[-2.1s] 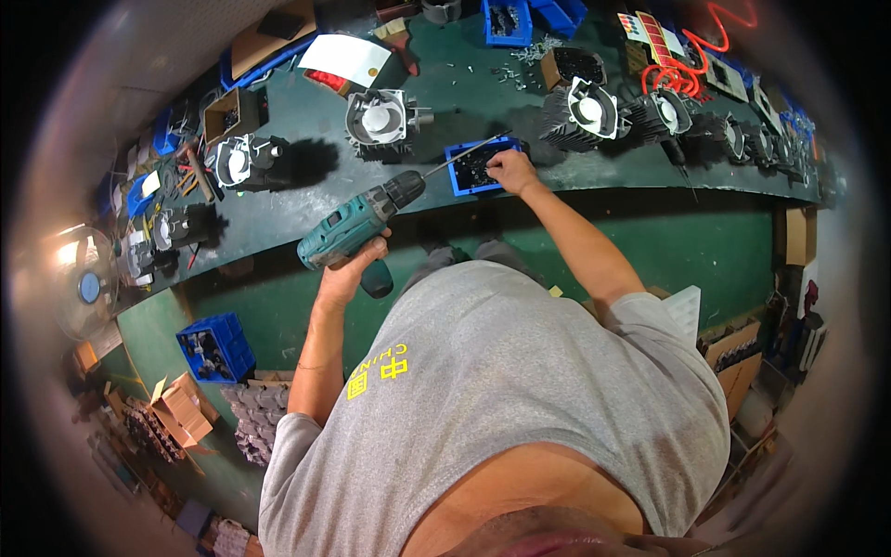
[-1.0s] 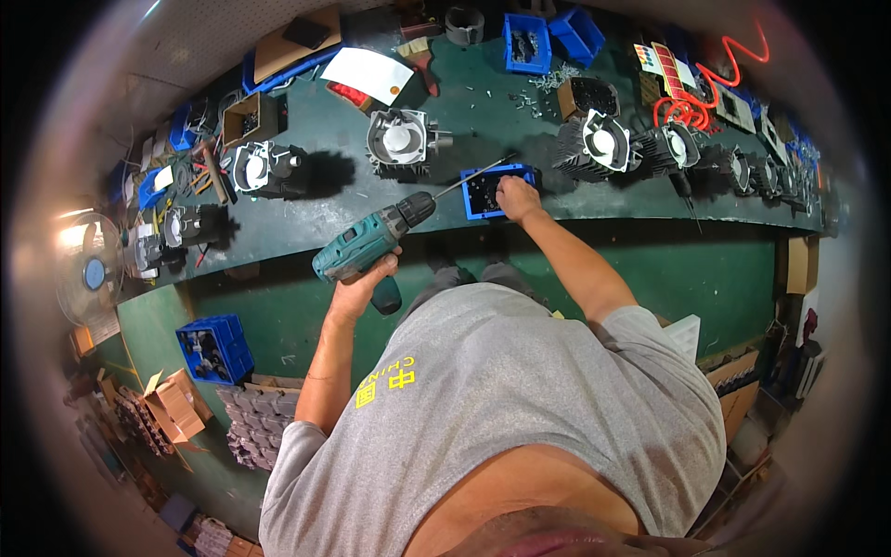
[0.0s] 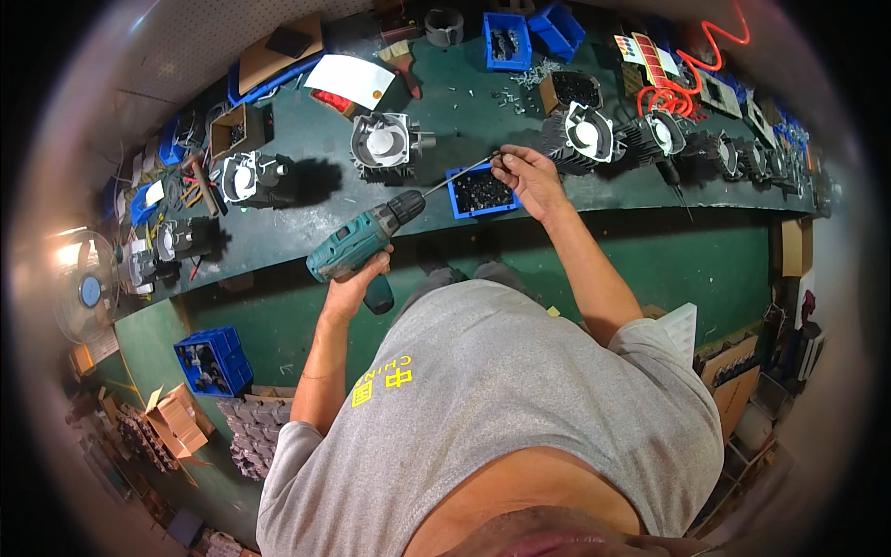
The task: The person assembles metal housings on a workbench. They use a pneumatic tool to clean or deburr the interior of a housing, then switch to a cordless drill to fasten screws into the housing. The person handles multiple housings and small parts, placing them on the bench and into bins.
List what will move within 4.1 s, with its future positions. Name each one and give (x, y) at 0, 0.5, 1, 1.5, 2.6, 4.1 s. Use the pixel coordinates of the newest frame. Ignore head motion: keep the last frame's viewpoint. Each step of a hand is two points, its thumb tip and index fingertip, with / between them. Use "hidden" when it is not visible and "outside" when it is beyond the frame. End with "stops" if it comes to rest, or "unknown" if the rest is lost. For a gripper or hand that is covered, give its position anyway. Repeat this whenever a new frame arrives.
teal cordless drill: (359, 241) (359, 240) (354, 239) (355, 240) (522, 202) (698, 167)
small black screw: (497, 153) (497, 155) (501, 160) (502, 164) (641, 204) (741, 190)
left hand: (387, 258)/(386, 247) (385, 256)/(384, 246) (383, 256)/(381, 245) (383, 258)/(381, 252) (537, 229)/(531, 226) (708, 191)/(697, 177)
right hand: (508, 157)/(503, 150) (507, 156)/(501, 149) (509, 159)/(503, 154) (510, 163)/(504, 159) (648, 206)/(643, 200) (745, 191)/(738, 186)

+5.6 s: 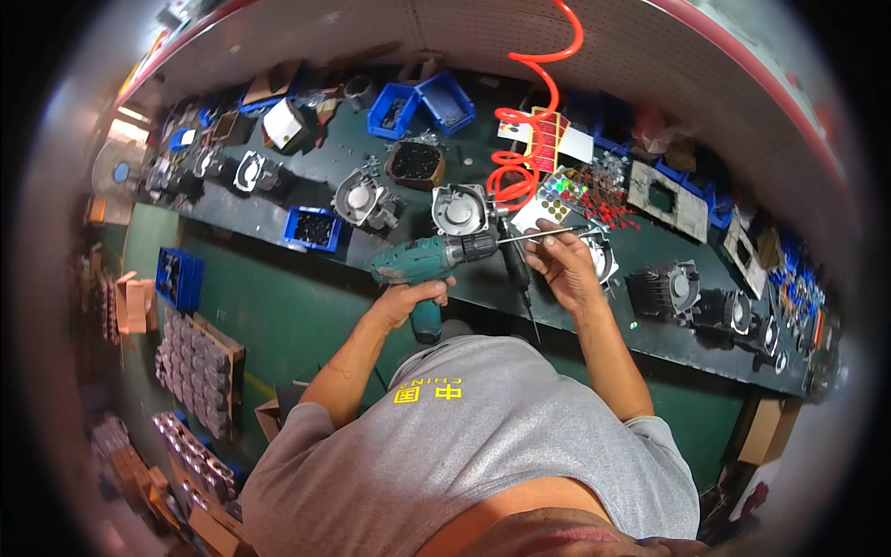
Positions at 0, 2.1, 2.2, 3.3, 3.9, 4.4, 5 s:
teal cordless drill: (425, 262) (279, 214) stops
nearly empty blue plastic bin: (445, 103) (445, 103) (445, 103) (445, 103) (457, 106) (486, 114) (471, 102)
small black screw: (579, 228) (367, 135) (368, 135) (367, 136) (377, 138) (374, 137) (365, 140)
left hand: (444, 285)/(449, 278) (286, 221)/(300, 223) (286, 222)/(300, 223) (290, 222)/(304, 221) stops
right hand: (550, 238)/(540, 226) (413, 153)/(431, 158) (414, 152)/(430, 155) (432, 138)/(434, 135) (467, 103)/(475, 100) (499, 114)/(510, 111) (411, 124)/(411, 125)

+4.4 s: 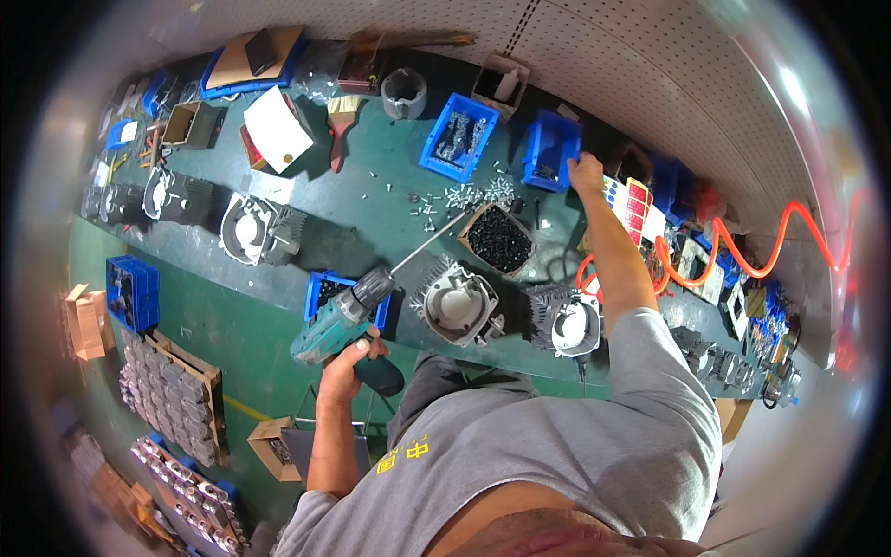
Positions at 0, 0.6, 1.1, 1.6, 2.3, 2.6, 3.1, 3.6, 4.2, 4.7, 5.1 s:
teal cordless drill: (338, 324) (332, 325) (321, 327) (325, 328) (327, 327) (325, 326) (324, 326) (321, 325) (395, 330) (543, 382) (594, 398)
small black screw: (469, 210) (449, 208) (427, 205) (431, 208) (432, 207) (429, 203) (429, 204) (425, 198) (575, 240) (683, 355) (701, 390)
left hand: (365, 344)/(372, 329) (358, 345)/(365, 331) (348, 345)/(355, 331) (349, 344)/(356, 332) (351, 343)/(359, 331) (350, 341)/(358, 330) (349, 341)/(358, 331) (347, 342)/(356, 330) (421, 358)/(427, 338) (554, 409)/(554, 388) (597, 423)/(593, 405)
right hand: (568, 158)/(577, 153) (466, 153)/(462, 153) (463, 157)/(459, 159) (468, 154)/(465, 153) (467, 127)/(464, 127) (473, 125)/(468, 125) (469, 125)/(468, 125) (467, 126)/(470, 126) (609, 248)/(611, 253) (692, 359)/(694, 350) (704, 396)/(708, 387)

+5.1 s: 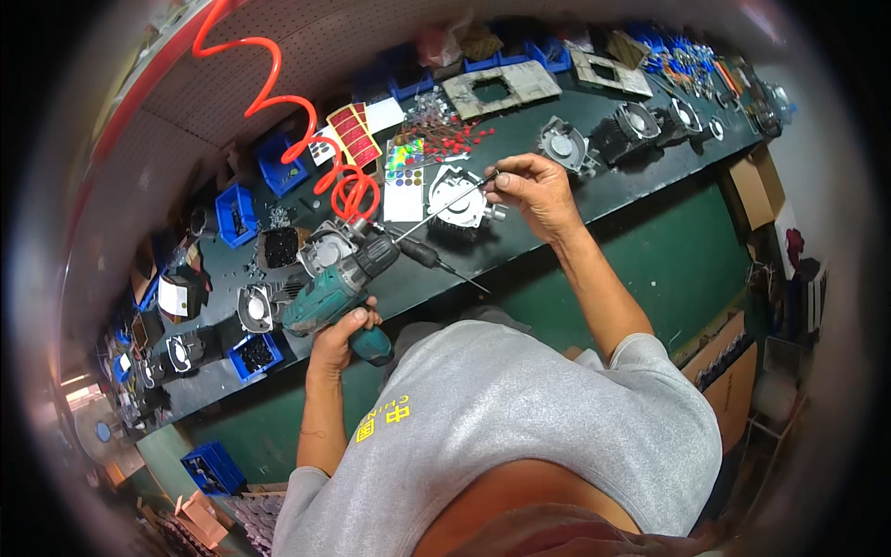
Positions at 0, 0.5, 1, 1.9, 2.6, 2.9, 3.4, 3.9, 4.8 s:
teal cordless drill: (334, 295) (333, 293) (340, 270) (363, 182) (442, 108) (445, 106) (451, 112) (446, 118) (447, 119)
small black screw: (490, 177) (493, 223) (471, 190) hidden hidden hidden hidden hidden hidden
left hand: (362, 312)/(370, 298) (356, 314)/(361, 298) (366, 288)/(363, 271) (373, 217)/(375, 191) (424, 151)/(440, 131) (428, 148)/(446, 129) (429, 154)/(442, 136) (428, 160)/(439, 139) (431, 161)/(439, 140)
right hand: (502, 177)/(499, 165) (500, 222)/(494, 212) (475, 198)/(469, 186) (473, 184)/(473, 159) (478, 199)/(478, 175) stops

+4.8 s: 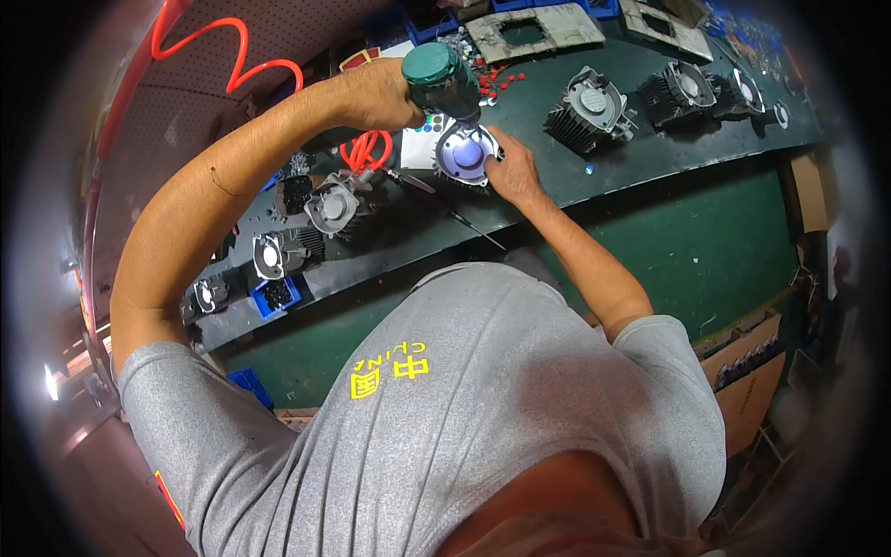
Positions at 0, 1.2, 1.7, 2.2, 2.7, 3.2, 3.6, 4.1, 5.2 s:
teal cordless drill: (439, 78) (368, 297) (408, 289) (420, 261) (416, 238) stops
black pneumatic screwdriver with red coiled hose: (430, 196) (430, 196) (423, 199) (429, 206) (405, 187) (335, 187) (298, 148) (355, 107) (422, 66)
left hand: (423, 124)/(436, 98) (381, 310)/(371, 294) (396, 308)/(391, 280) (408, 275)/(406, 249) (422, 244)/(412, 211) (348, 158)/(335, 147) (301, 116)/(295, 105) (389, 80)/(372, 75) (471, 77)/(462, 58)
right hand: (493, 156)/(488, 129) (501, 220)/(505, 208) (458, 216)/(466, 211) (470, 230)/(477, 229) (449, 226)/(454, 222) (406, 215)/(402, 198) (490, 139)/(502, 113) (487, 159)/(501, 130) (489, 162)/(499, 129)

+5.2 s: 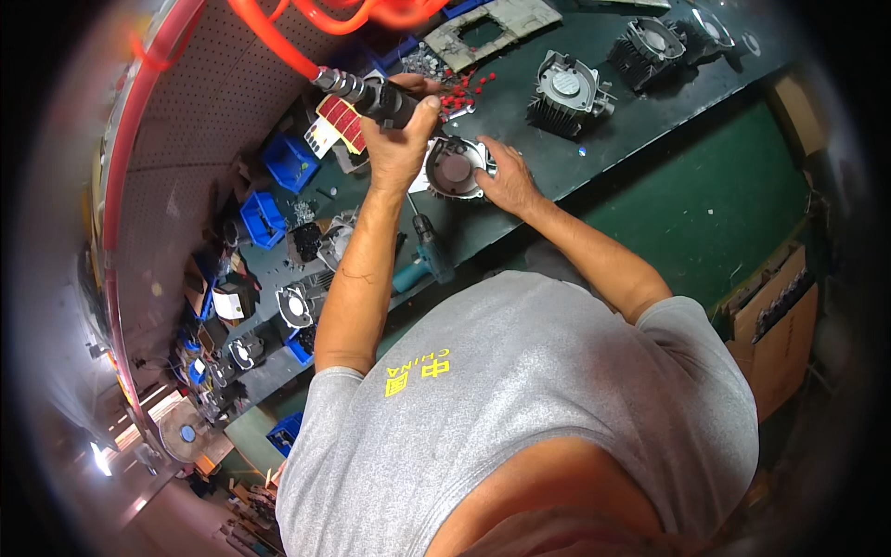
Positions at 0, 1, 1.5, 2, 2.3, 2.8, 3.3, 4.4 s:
black pneumatic screwdriver with red coiled hose: (386, 102) (394, 91) (342, 168) (352, 136) (364, 122) (360, 131) (319, 145) (482, 74)
left hand: (436, 98)/(423, 82) (445, 96)/(436, 82) (381, 144)/(353, 134) (400, 132)/(383, 113) (414, 120)/(403, 110) (410, 122)/(403, 118) (362, 117)/(337, 105) (512, 46)/(497, 44)
right hand: (481, 170)/(483, 137) (477, 168)/(481, 135) (480, 172)/(483, 136) (485, 171)/(483, 135) (485, 173)/(483, 136) (484, 172)/(481, 137) (475, 179)/(477, 140) (580, 116)/(583, 68)

